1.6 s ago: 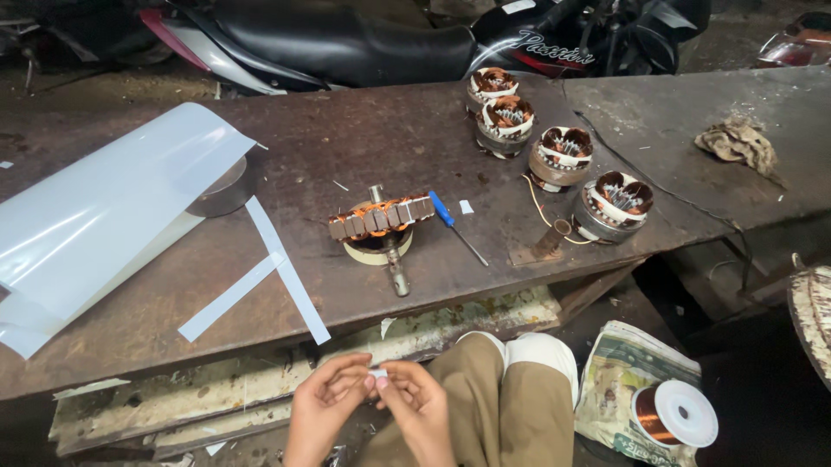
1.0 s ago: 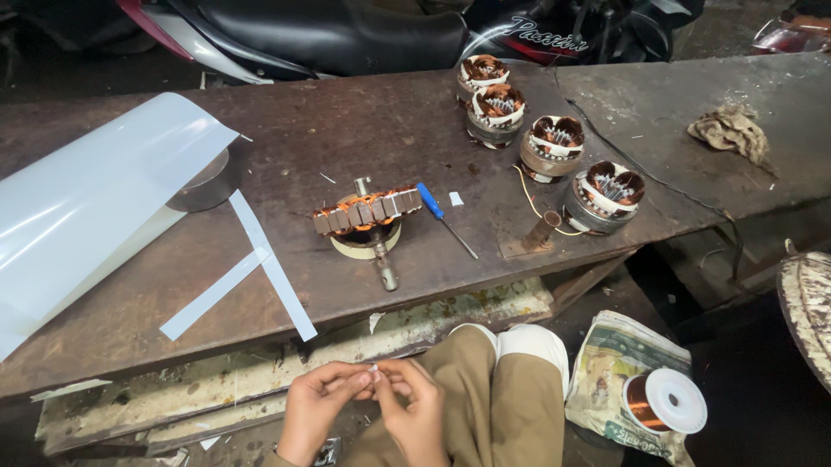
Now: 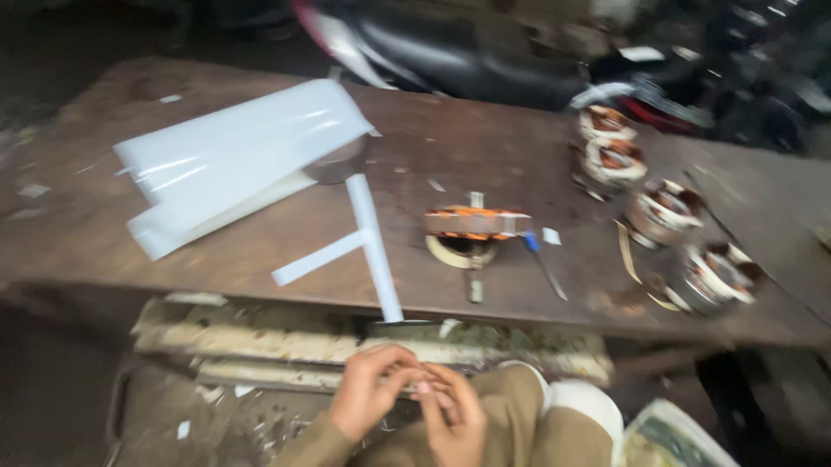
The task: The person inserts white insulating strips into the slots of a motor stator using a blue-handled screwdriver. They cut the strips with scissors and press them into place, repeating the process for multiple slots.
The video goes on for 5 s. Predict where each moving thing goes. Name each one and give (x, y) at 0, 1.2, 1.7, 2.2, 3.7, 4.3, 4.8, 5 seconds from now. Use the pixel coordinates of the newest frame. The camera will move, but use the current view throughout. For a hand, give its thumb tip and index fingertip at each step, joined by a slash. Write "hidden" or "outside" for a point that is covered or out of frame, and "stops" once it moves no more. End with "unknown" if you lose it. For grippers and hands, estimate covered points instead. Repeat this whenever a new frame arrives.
copper-wound stator on a shaft: (476, 224) (456, 243) (454, 239) (450, 239) (448, 240) (454, 242) stops
small folded white insulation piece: (421, 380) (507, 263) (469, 249) (464, 246) stops
left hand: (412, 373)/(412, 369) (457, 265)/(468, 218) (452, 250)/(457, 213) (450, 247)/(456, 207) (441, 253)/(451, 213) (443, 255)/(455, 214) stops
right hand: (425, 391)/(430, 369) (517, 278)/(522, 270) (487, 273)/(480, 252) (474, 267)/(468, 249) (473, 276)/(455, 246) (469, 278)/(461, 248) (464, 264)/(458, 251) (460, 253)/(455, 253)

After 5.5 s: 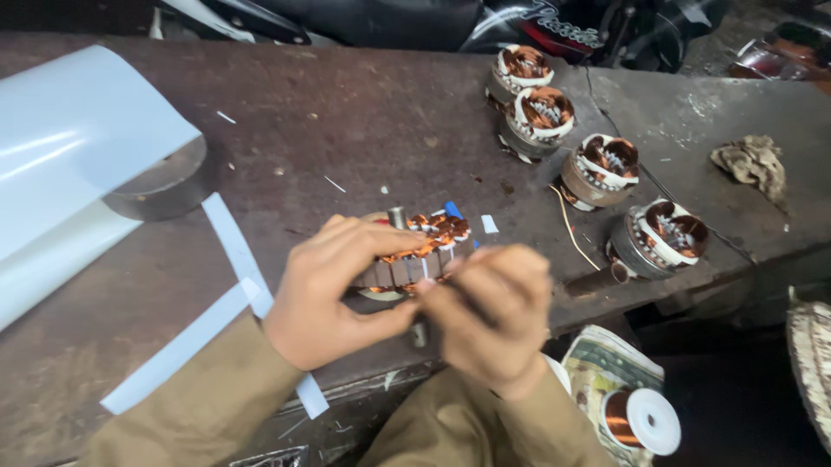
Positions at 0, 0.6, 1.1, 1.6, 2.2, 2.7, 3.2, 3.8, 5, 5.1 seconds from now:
copper-wound stator on a shaft: (406, 266) (411, 268) (435, 245) (416, 265) (444, 261) (441, 255) (433, 257) stops
blue-handled screwdriver: (466, 233) (466, 233) (466, 233) (466, 233) (701, 291) (667, 302) (592, 298) (556, 332) (543, 344) (545, 346)
left hand: (414, 301)/(413, 243) (426, 296)/(417, 245) (428, 292)/(420, 258) (427, 293)/(418, 247) (433, 285)/(438, 238) (449, 276)/(462, 228) (442, 285)/(449, 232) (438, 284)/(445, 234) (437, 291)/(441, 247) (438, 290)/(442, 247)
right hand: (431, 285)/(427, 272) (429, 290)/(442, 234) (434, 239)/(445, 201) (478, 267)/(489, 252) (677, 272)/(672, 244) (673, 317)/(644, 280) (619, 306)/(615, 299) (582, 351)/(573, 332) (532, 343)/(558, 346) (535, 337)/(561, 342)

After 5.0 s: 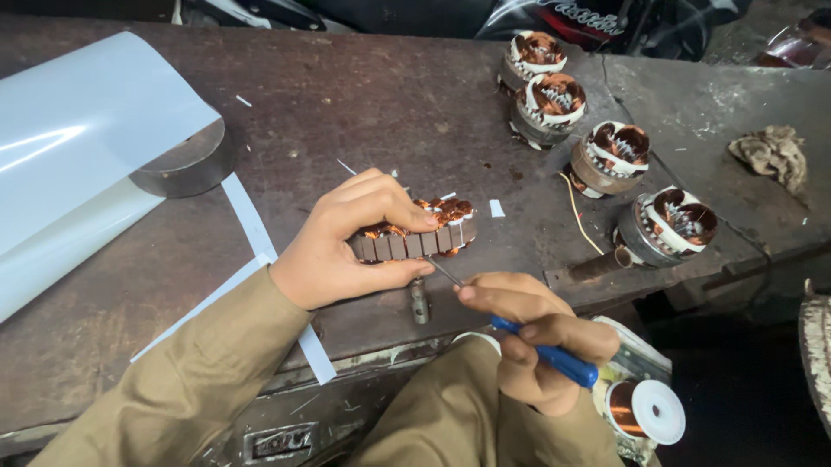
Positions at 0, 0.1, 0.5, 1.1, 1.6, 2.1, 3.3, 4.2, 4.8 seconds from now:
copper-wound stator on a shaft: (409, 243) (411, 243) (409, 245) (393, 245) (380, 247) (389, 244) (393, 242) (380, 249) (382, 250)
blue-handled screwdriver: (508, 323) (511, 325) (517, 342) (469, 265) (401, 250) (448, 151) (544, 234) (496, 216) (490, 204)
left hand: (420, 274)/(422, 231) (421, 273)/(423, 230) (422, 276)/(425, 229) (413, 273)/(404, 219) (405, 273)/(401, 229) (415, 270)/(397, 231) (420, 264)/(412, 221) stops
right hand: (509, 325)/(536, 329) (513, 319)/(540, 325) (509, 359)/(533, 331) (524, 249)/(536, 229) (442, 230)/(472, 204) (441, 118)/(460, 114) (589, 224)/(578, 197) (575, 205)/(557, 186) (576, 197)/(552, 184)

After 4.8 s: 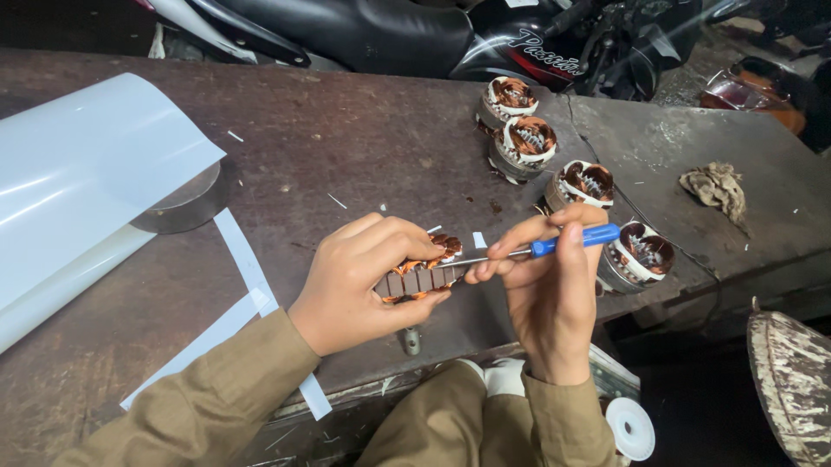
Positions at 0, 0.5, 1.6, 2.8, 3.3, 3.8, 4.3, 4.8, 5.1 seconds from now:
copper-wound stator on a shaft: (404, 280) (404, 278) (404, 274) (408, 268) (412, 271) (410, 272) (407, 268) (415, 262) (420, 269)
blue-handled screwdriver: (532, 249) (536, 218) (482, 185) (552, 212) (557, 295) (520, 341) (518, 332) (571, 296) (485, 249)
left hand: (437, 298)/(432, 257) (439, 297)/(435, 253) (441, 294)/(430, 253) (434, 294)/(429, 249) (433, 299)/(433, 258) (436, 294)/(434, 253) (430, 298)/(430, 255) (440, 290)/(445, 257) (445, 313)/(457, 265)
right hand: (581, 232)/(559, 219) (560, 194)/(551, 179) (465, 190)/(467, 189) (514, 208)/(513, 203) (587, 293)/(575, 281) (554, 361)/(541, 331) (531, 353)/(530, 324) (589, 281)/(570, 271) (471, 243)/(490, 234)

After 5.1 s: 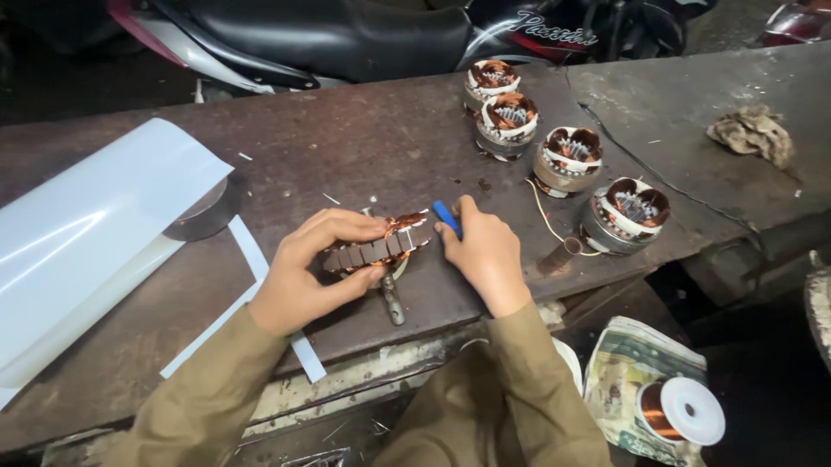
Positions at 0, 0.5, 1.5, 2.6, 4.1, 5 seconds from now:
copper-wound stator on a shaft: (377, 249) (371, 232) stops
long white insulation strip: (213, 328) (213, 328) (220, 346) (238, 322) stops
left hand: (379, 280)/(380, 234) (298, 403)/(281, 336) (169, 397)/(156, 375) (190, 384)/(169, 361) (382, 421)/(383, 404) (381, 413)/(383, 405)
right hand: (441, 225)/(460, 215) (294, 446)/(297, 437) outside outside/(288, 460) (399, 415)/(393, 407) (397, 419)/(391, 412)

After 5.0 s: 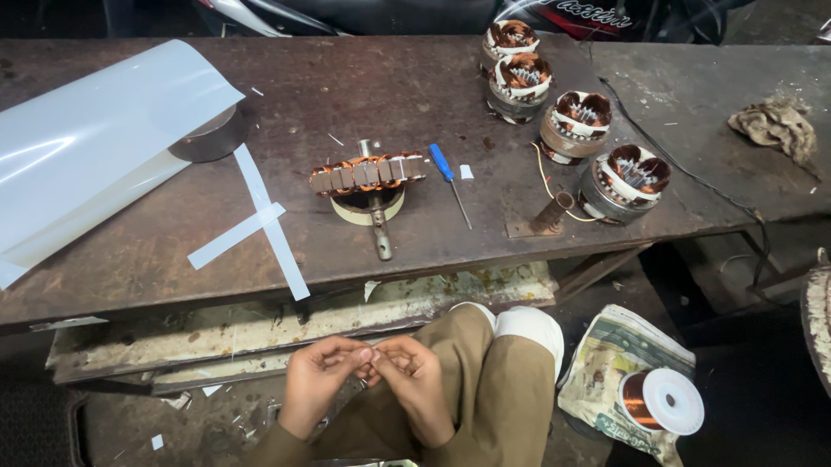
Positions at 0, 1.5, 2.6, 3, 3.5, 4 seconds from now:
copper-wound stator on a shaft: (369, 174) (369, 174) (369, 174) (371, 189) (376, 193) (378, 190)
small folded white insulation piece: (371, 353) (380, 339) (418, 202) (389, 186) (383, 189) (380, 182)
left hand: (363, 355)/(366, 348) (368, 350)/(369, 343) (346, 211)/(325, 176) (369, 199)/(363, 159) stops
right hand: (376, 359)/(371, 352) (388, 345)/(387, 340) (433, 218)/(435, 206) (409, 203)/(400, 184) (407, 206)/(394, 189) (400, 213)/(382, 183)

